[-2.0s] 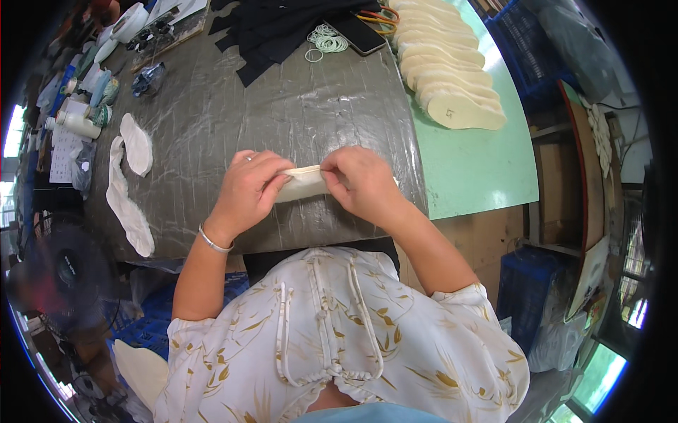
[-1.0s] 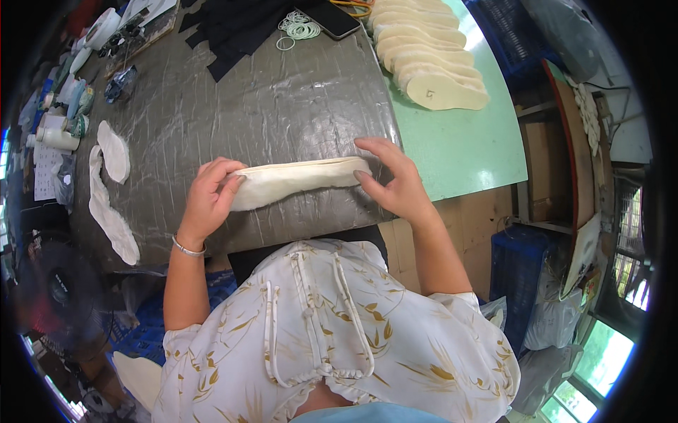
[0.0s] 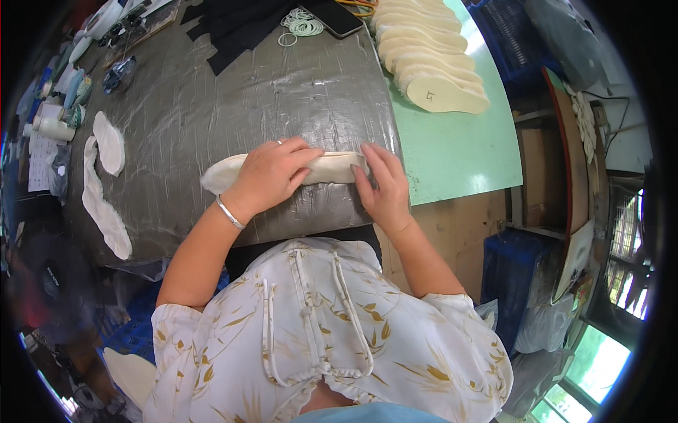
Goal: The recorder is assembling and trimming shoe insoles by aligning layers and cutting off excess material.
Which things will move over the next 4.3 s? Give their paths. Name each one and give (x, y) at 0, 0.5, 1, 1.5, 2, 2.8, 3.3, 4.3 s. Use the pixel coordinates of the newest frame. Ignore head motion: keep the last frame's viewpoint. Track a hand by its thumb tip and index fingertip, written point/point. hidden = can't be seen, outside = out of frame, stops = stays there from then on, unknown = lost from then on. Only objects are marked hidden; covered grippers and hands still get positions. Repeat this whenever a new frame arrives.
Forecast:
cream insole with white fleece layer: (297, 170) (314, 164) (238, 163) (237, 132) (249, 122) (237, 158) (264, 183) (276, 175)
left hand: (305, 172)/(319, 155) (325, 152)/(325, 148) (264, 96)/(268, 105) (215, 58)/(228, 77) (212, 70)/(217, 80) (190, 105)/(277, 77) (244, 101)/(320, 125) (259, 134)/(323, 157)
right hand: (359, 168)/(365, 148) (358, 161)/(360, 154) (293, 118)/(282, 105) (266, 168)/(234, 138) (277, 212)/(264, 209) (261, 144)/(237, 137) (270, 140)/(245, 133) (299, 129)/(282, 94)

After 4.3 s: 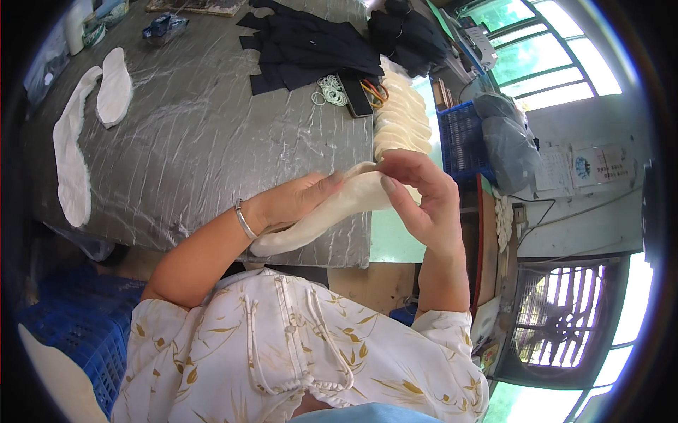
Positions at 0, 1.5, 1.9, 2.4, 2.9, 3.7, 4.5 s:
cream insole with white fleece layer: (337, 206) (353, 194) (352, 199) (354, 198) (349, 203) (354, 197) (357, 191)
left hand: (340, 173)/(354, 205) (310, 223)/(310, 176) (308, 221)/(307, 189) (309, 219)/(314, 193) (324, 223)/(324, 189) (339, 208)/(344, 186) (367, 197)/(367, 173)
right hand: (385, 184)/(386, 160) (424, 173)/(424, 163) (436, 178)/(434, 172) (433, 180)/(432, 175) (419, 186)/(417, 178) (411, 191)/(411, 183) (392, 188)/(393, 183)

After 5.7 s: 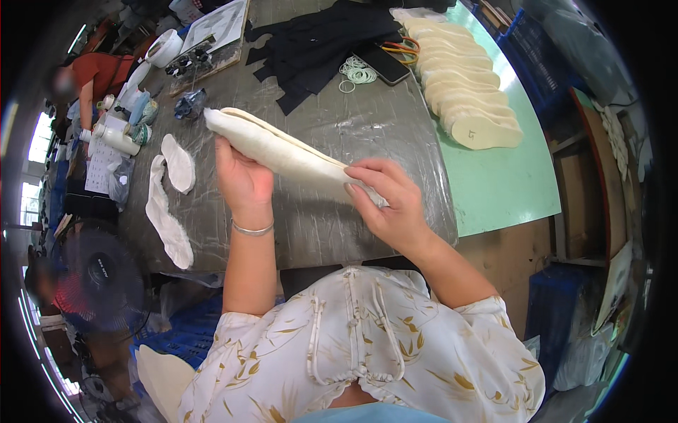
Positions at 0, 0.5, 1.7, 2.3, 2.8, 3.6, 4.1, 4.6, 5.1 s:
cream insole with white fleece layer: (297, 159) (286, 150) (276, 147) (285, 164) (295, 174) (286, 180) (279, 178) stops
left hand: (214, 136)/(226, 116) (225, 141)/(235, 123) (242, 147)/(246, 132) (271, 190)/(290, 133) (275, 175)/(296, 148) (258, 185)/(276, 155) (253, 184)/(264, 154) (237, 188)/(244, 159) (229, 184)/(233, 158)
right hand: (354, 190)/(352, 171) (320, 175)/(320, 152) (294, 167)/(298, 152) (309, 169)/(312, 163) (312, 169)/(310, 161) (338, 185)/(342, 178) (335, 186)/(338, 172) (352, 182)/(353, 176) (353, 192)/(353, 173)

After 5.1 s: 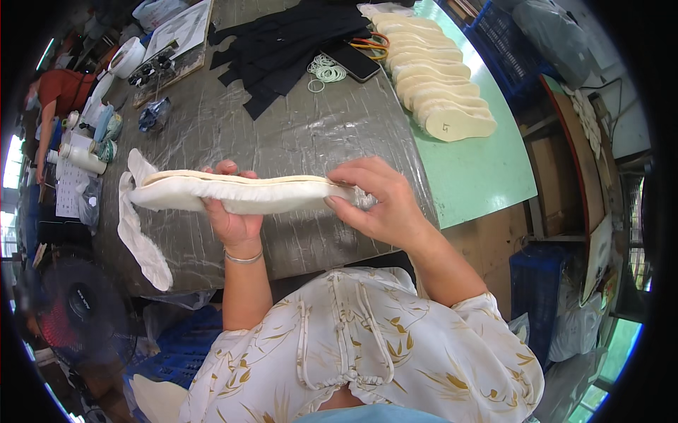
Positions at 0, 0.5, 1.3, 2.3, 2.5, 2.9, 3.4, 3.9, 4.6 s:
cream insole with white fleece layer: (252, 192) (245, 195) (244, 189) (249, 187) (250, 188) (254, 186) (252, 189) (241, 190) (258, 160)
left hand: (204, 200)/(205, 172) (224, 206)/(231, 168) (247, 201)/(260, 167) (238, 210)/(259, 162) (237, 208)/(259, 163) (241, 205)/(266, 167) (246, 193)/(239, 165) (243, 196)/(250, 170) (261, 158)/(250, 142)
right hand: (335, 199)/(335, 179) (317, 199)/(313, 179) (284, 194)/(282, 182) (266, 187)/(269, 178) (266, 191)/(266, 183) (270, 184)/(273, 178) (278, 185)/(280, 176) (262, 190)/(253, 170) (301, 162)/(296, 140)

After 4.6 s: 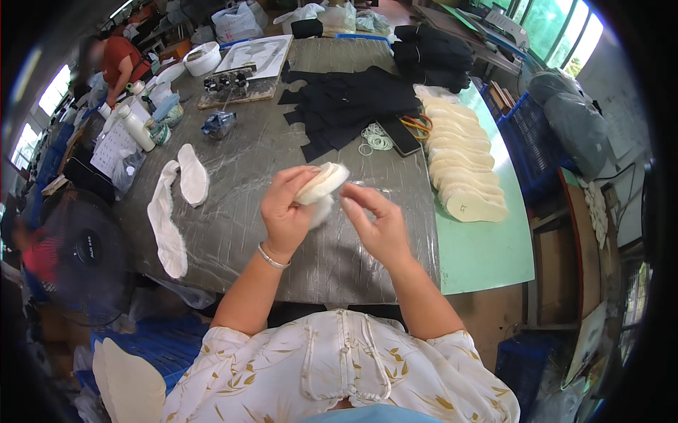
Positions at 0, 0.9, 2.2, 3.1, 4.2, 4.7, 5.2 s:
cream insole with white fleece layer: (320, 190) (352, 217) (307, 201) (442, 234) (481, 260) (508, 273) (509, 272)
yellow and orange handled scissors: (413, 125) (413, 125) (489, 156) (471, 255) (499, 273) (518, 294) (519, 298)
left hand: (321, 190)/(319, 174) (373, 198)/(372, 200) (296, 156)/(305, 154) (448, 196)/(450, 190) (492, 231)/(496, 227) (520, 258)/(522, 254) (517, 268)/(520, 264)
right hand: (349, 203)/(349, 185) (390, 211)/(390, 190) (501, 180)/(501, 170) (447, 271)/(469, 252) (475, 285)/(491, 277) (493, 301)/(506, 298) (493, 307)/(510, 301)

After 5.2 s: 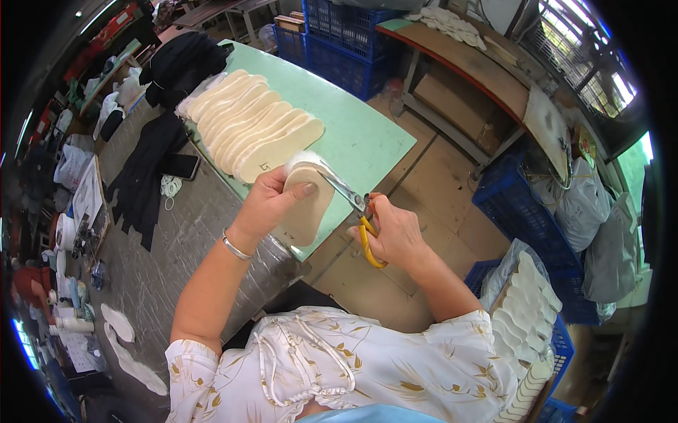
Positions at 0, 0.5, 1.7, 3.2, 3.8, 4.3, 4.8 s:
cream insole with white fleece layer: (306, 201) (299, 202) (270, 223) (272, 228) (275, 236) (264, 246) (256, 248)
yellow and orange handled scissors: (359, 206) (364, 209) (350, 234) (343, 224) (351, 242) (345, 266) (338, 271)
left hand: (311, 189)/(317, 178) (308, 196)/(315, 186) (290, 202)/(297, 194) (295, 215)/(304, 206) (319, 270)/(323, 268) (297, 246)/(298, 236) (285, 240)/(292, 233)
right hand: (349, 234)/(372, 208) (358, 236)/(376, 208) (351, 258)/(361, 235) (338, 247)/(356, 227) (347, 260)/(365, 256) (346, 285)/(359, 276) (338, 289)/(349, 281)

